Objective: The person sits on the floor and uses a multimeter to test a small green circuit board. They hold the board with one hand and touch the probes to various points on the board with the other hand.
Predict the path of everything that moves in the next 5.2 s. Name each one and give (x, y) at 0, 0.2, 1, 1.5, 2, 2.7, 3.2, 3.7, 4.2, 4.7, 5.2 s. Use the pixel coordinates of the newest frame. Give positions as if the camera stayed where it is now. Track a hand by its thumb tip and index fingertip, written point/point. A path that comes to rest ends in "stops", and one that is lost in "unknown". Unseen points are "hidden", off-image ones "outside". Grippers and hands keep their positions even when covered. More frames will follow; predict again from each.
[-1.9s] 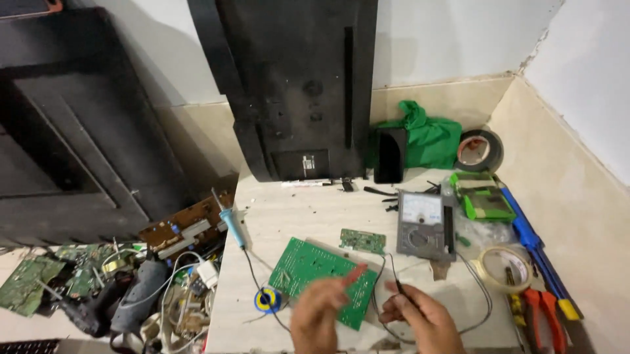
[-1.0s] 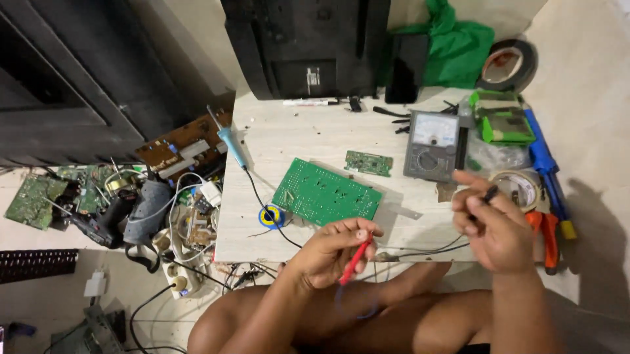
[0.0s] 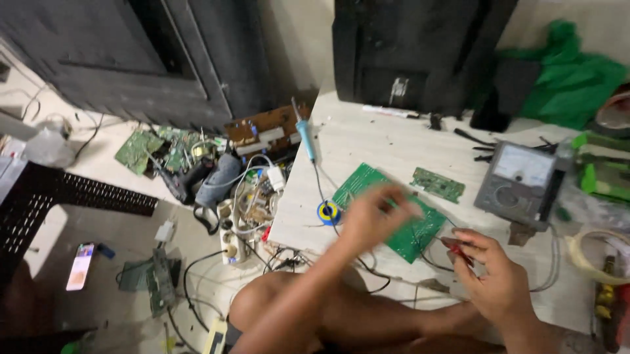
red multimeter probe: (460, 255) (476, 241) (543, 273) (505, 257) (467, 241) hidden hidden (472, 240) (463, 245) (452, 248) (452, 247)
black multimeter probe: (501, 236) (491, 234) (567, 276) hidden hidden (475, 221) (479, 223) (482, 222) (458, 226) hidden hidden
tiny electronic component: hidden hidden hidden hidden hidden hidden hidden hidden (419, 225) (424, 234) (428, 241)
left hand: (411, 210)/(407, 193) (344, 117)/(347, 112) (334, 123)/(334, 120) (388, 204)/(382, 195) (411, 225)/(409, 216) (412, 228)/(412, 223) (414, 225)/(416, 220) (416, 225)/(420, 216) (413, 228)/(415, 221) (417, 234)/(419, 225) (425, 243)/(423, 234)
right hand: (454, 260)/(460, 236) (471, 248)/(481, 229) (552, 294)/(548, 261) (524, 263)/(522, 243) (450, 235)/(456, 218) (453, 230)/(451, 221) (456, 230)/(454, 218) (455, 232)/(457, 214) (445, 236)/(451, 215) (439, 243)/(441, 225) (440, 244)/(444, 228)

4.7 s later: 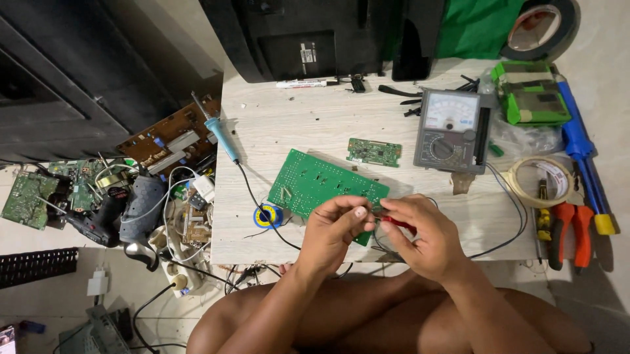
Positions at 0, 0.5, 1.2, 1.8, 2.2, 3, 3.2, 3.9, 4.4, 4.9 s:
red multimeter probe: (398, 223) (397, 223) (398, 222) (398, 222) (391, 223) (407, 217) (430, 194) (403, 58) (400, 58) (393, 94)
black multimeter probe: hidden hidden (396, 204) (408, 208) (406, 209) (424, 178) (428, 171) (395, 78) (379, 86) (369, 92)
left hand: (364, 212)/(364, 202) (373, 221)/(368, 211) (375, 222)/(370, 211) (374, 219)/(370, 210) (374, 221)/(366, 210) (363, 208)/(356, 198) (343, 193)/(339, 185) (267, 171)/(267, 162) (260, 170)/(259, 163) (258, 168)/(257, 163)
right hand: (384, 221)/(382, 201) (386, 222)/(385, 205) (389, 222)/(386, 209) (390, 218)/(384, 210) (387, 221)/(379, 212) (393, 213)/(390, 195) (409, 190)/(421, 153) (384, 77)/(412, 12) (381, 78)/(407, 13) (376, 99)/(396, 49)

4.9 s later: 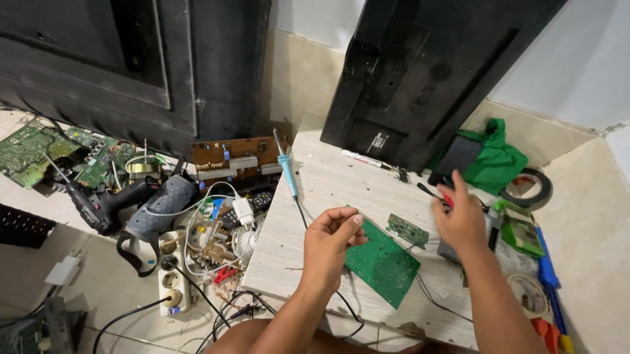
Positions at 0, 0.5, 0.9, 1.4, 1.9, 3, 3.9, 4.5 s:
red multimeter probe: (448, 200) (447, 284) (448, 302) (444, 305) stops
black multimeter probe: (429, 192) (446, 268) (448, 288) hidden hidden (459, 300) stops
tiny electronic component: hidden hidden (416, 284) (421, 295) (422, 299) stops
left hand: (359, 218)/(356, 214) (392, 247)/(388, 241) (413, 283)/(409, 276) (419, 292)/(416, 284) (420, 297)/(416, 288) stops
right hand: (436, 199)/(457, 171) (434, 286)/(439, 259) (439, 302)/(441, 276) (435, 306)/(438, 285) (438, 305)/(440, 288) (441, 304)/(439, 295) stops

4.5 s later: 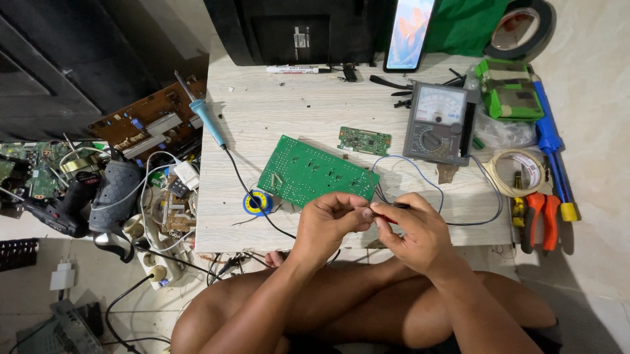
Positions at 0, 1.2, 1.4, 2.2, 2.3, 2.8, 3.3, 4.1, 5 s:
red multimeter probe: (386, 219) (385, 218) (385, 218) (386, 218) (386, 218) (388, 218) (401, 221) (405, 219) (396, 219)
right hand: (381, 214)/(376, 207) (381, 215)/(375, 208) (381, 216)/(376, 208) (381, 216)/(376, 208) (381, 216)/(376, 208) (382, 215)/(377, 204) (379, 219)/(384, 195) (380, 214)/(387, 191) (383, 216)/(378, 198)

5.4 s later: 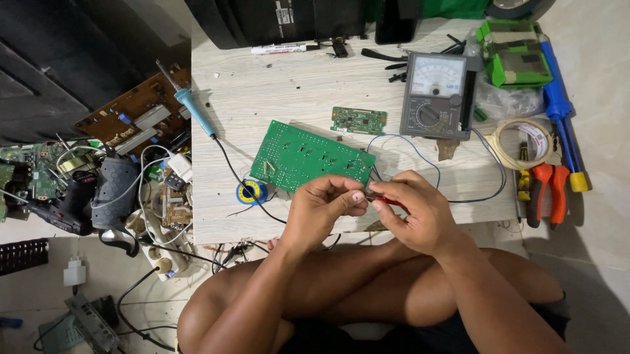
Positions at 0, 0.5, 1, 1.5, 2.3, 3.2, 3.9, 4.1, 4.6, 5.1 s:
red multimeter probe: (390, 202) (388, 202) (381, 200) (378, 201) (378, 201) (377, 201) (377, 201) (377, 202) stops

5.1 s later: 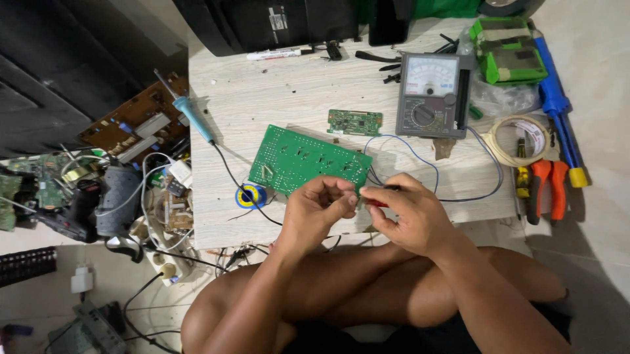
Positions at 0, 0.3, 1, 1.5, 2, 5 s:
red multimeter probe: (377, 203) (390, 198) (448, 189) (413, 190) (450, 221) hidden
black multimeter probe: (392, 187) (406, 181) (406, 177) (406, 174) (444, 212) hidden
left hand: (354, 199)/(350, 188) (317, 179)/(307, 165) (259, 91)/(259, 92) (216, 276)/(206, 268) (278, 345)/(266, 325) (132, 335)/(101, 339)
right hand: (373, 201)/(361, 191) (380, 195)/(375, 183) (425, 177)/(427, 159) (400, 188)/(400, 170) (432, 216)/(436, 205) unknown

